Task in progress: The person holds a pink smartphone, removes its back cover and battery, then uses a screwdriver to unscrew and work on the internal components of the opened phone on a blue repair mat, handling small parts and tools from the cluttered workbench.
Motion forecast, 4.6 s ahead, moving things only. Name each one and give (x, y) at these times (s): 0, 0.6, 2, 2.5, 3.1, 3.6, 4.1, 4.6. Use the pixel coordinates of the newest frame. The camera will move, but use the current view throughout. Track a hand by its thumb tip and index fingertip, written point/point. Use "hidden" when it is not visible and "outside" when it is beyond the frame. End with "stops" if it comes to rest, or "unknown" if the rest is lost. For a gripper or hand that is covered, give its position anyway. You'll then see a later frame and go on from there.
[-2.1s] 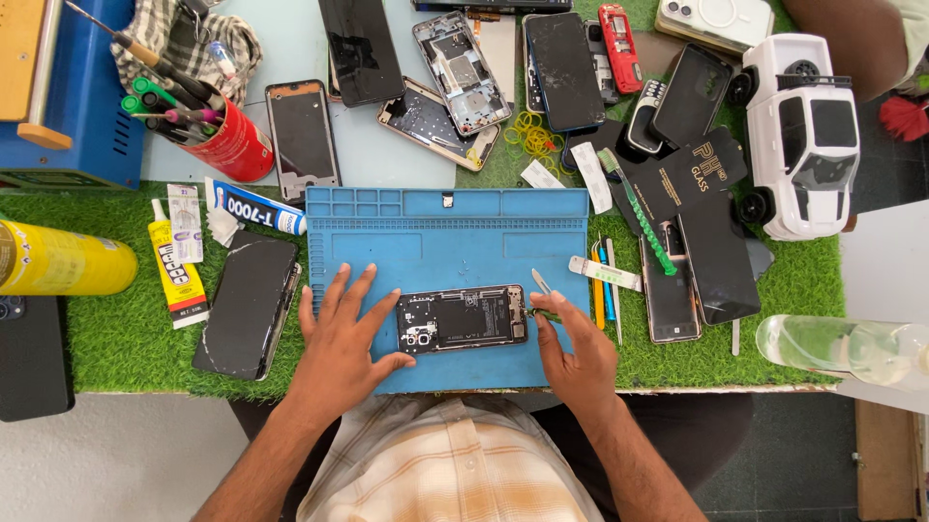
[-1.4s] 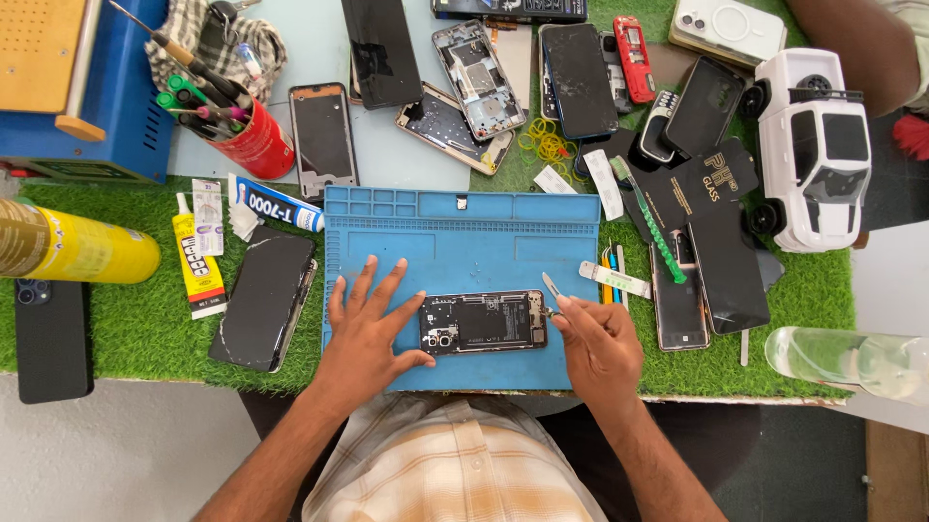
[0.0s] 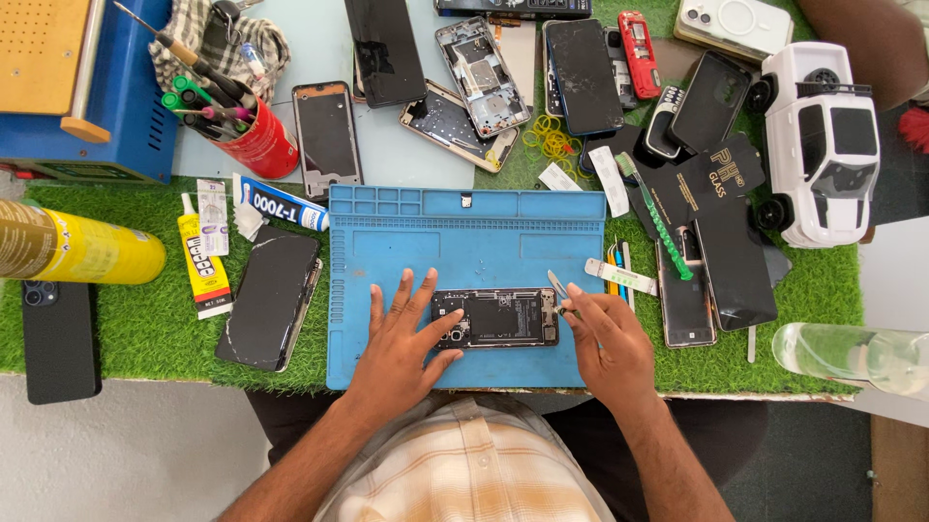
green precision screwdriver: (569, 309) (580, 286) (579, 295) (568, 294) (518, 296) (513, 295) hidden hidden
left hand: (458, 355)/(460, 315) (510, 328)/(510, 302) (507, 315)/(507, 308) (459, 279)/(465, 260) (456, 370)/(434, 296) (460, 367)/(443, 301) stops
right hand: (567, 317)/(574, 278) (572, 301)/(621, 248) (567, 305)/(619, 258) (554, 305)/(594, 259) (506, 303)/(524, 268) (504, 301)/(515, 270) (476, 303)/(478, 280) (491, 300)/(478, 269)

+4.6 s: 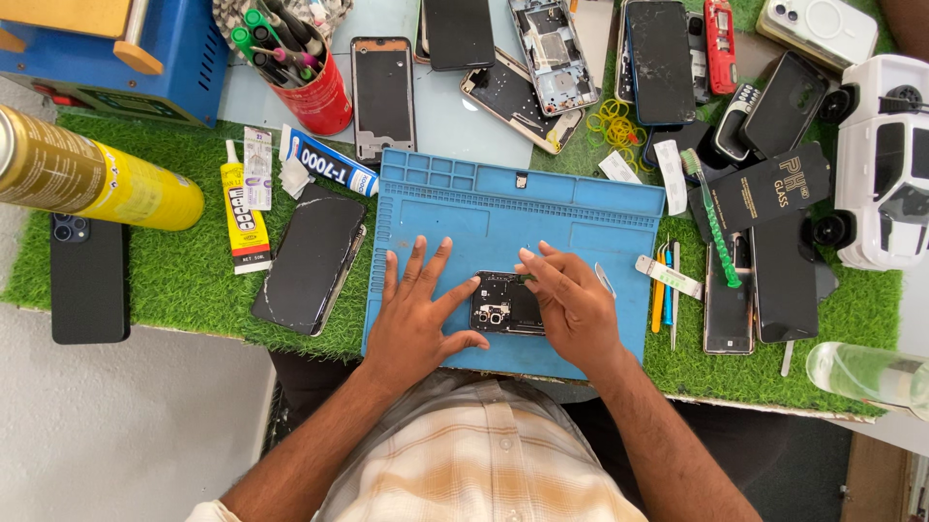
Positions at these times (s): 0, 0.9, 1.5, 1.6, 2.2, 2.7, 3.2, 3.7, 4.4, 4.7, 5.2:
green precision screwdriver: hidden (528, 274) (527, 275) (533, 271) (585, 264) (539, 297) (523, 302) stops
left hand: (486, 349)/(475, 285) (484, 351)/(478, 287) (484, 349)/(468, 267) (481, 342)/(469, 274) (505, 282)/(505, 276) (478, 273)/(483, 260) (465, 307)/(467, 283) (474, 317)/(477, 296) stops
right hand: (528, 286)/(522, 253) (523, 282)/(525, 242) (523, 284)/(535, 241) (522, 282)/(551, 233) (559, 274)/(629, 223) (523, 304)/(558, 265) (516, 310)/(528, 282) (514, 311)/(508, 283) (522, 304)/(519, 270) (526, 302)/(524, 265) (517, 305)/(530, 265)

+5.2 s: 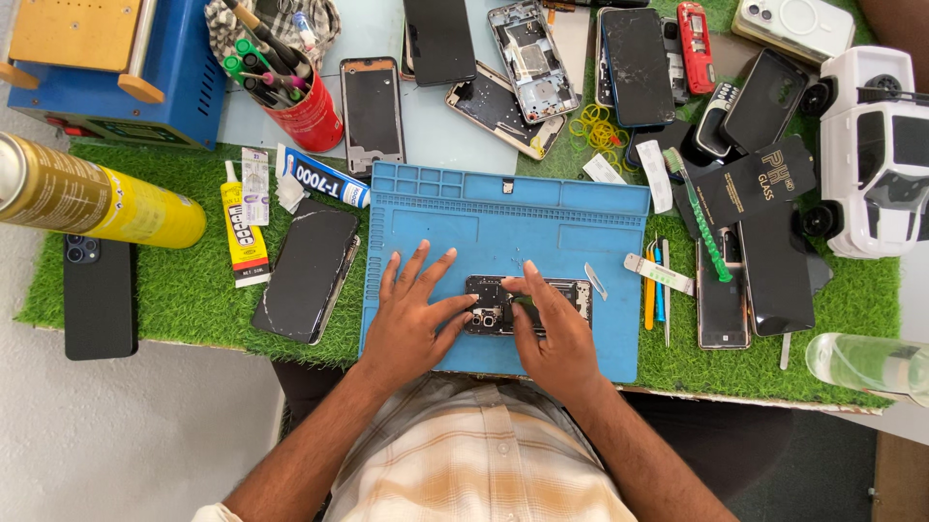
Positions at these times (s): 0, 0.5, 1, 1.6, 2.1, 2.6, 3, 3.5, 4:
green precision screwdriver: (520, 299) (539, 287) (576, 276) (543, 281) (521, 272) hidden hidden hidden hidden
left hand: (468, 321)/(471, 302) (480, 317)/(480, 302) (499, 284)/(497, 280) (467, 305)/(463, 274) (484, 352)/(469, 285) (485, 354)/(470, 283) (484, 352)/(470, 282) (484, 343)/(470, 278) (482, 335)/(468, 283)
right hand: (512, 309)/(521, 268) (525, 301)/(556, 251) (559, 289)/(609, 242) (529, 294)/(566, 247) (512, 282)/(533, 243) (490, 286)/(493, 257) (497, 285)/(487, 255) (497, 268)/(493, 238) (496, 259)/(490, 227)

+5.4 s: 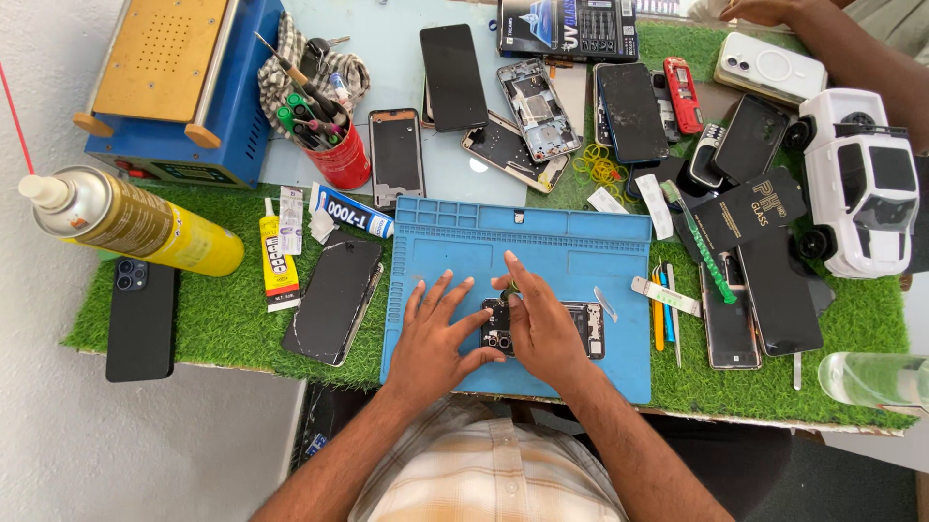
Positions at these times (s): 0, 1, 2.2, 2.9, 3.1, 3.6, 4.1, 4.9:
green precision screwdriver: (509, 289) (578, 278) (508, 303) hidden hidden hidden (502, 288) (500, 289)
left hand: (501, 360)/(486, 314) (515, 301)/(510, 295) (498, 366)/(485, 310) (497, 360)/(486, 310) (497, 360)/(484, 310) (499, 361)/(485, 311) (383, 326)/(411, 294) (465, 350)/(458, 318)
right hand: (510, 302)/(506, 260) (555, 289)/(613, 245) (505, 311)/(515, 281) (496, 297)/(486, 264) (497, 296)/(487, 265) (499, 292)/(493, 257) stops

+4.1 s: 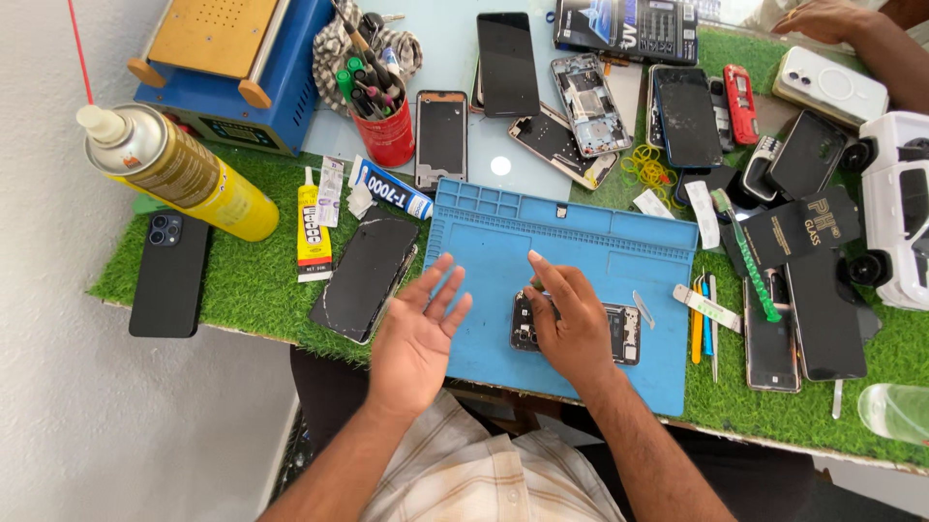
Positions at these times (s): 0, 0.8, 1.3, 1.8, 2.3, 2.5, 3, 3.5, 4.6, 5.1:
green precision screwdriver: (534, 284) (532, 285) (536, 283) (581, 271) (591, 274) (633, 284) (576, 301) (548, 319) (551, 293) (551, 296)
left hand: (412, 309)/(442, 279) (488, 344)/(484, 311) (517, 334)/(512, 312) (517, 328)/(510, 306) (527, 294)/(527, 286) (542, 281)/(544, 275) (517, 330)/(516, 304) (527, 352)/(516, 312) (530, 360)/(519, 319) (527, 356)/(514, 312)
right hand: (531, 292)/(535, 253) (533, 295)/(532, 254) (530, 295)/(538, 252) (549, 285)/(622, 240) (565, 283)/(645, 244) (596, 288)/(684, 260) (555, 313)/(611, 273) (538, 323)/(555, 296) (540, 304)/(550, 268) (536, 305)/(543, 270)

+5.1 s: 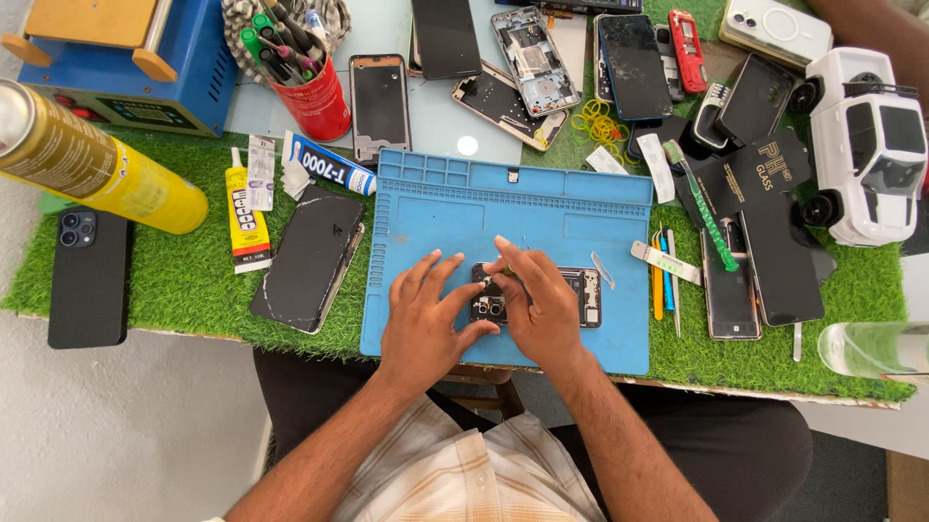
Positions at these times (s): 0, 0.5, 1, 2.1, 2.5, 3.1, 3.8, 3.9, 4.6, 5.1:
green precision screwdriver: (511, 266) (511, 269) (511, 272) (540, 269) (596, 253) (512, 301) hidden hidden hidden hidden
left hand: (494, 330)/(477, 286) (494, 331)/(481, 287) (488, 330)/(480, 290) (480, 313)/(476, 286) (498, 271)/(505, 261) (479, 345)/(464, 292) (472, 336)/(463, 302) (474, 337)/(463, 304) (474, 333)/(461, 314) (465, 328)/(458, 317)
right hand: (498, 277)/(500, 239) (496, 282)/(501, 237) (492, 291)/(525, 240) (511, 291)/(577, 238) (556, 271)/(641, 229) (494, 318)/(531, 272) (476, 322)/(463, 307) (480, 322)/(467, 300) (481, 314)/(467, 288) (478, 316)/(459, 289)

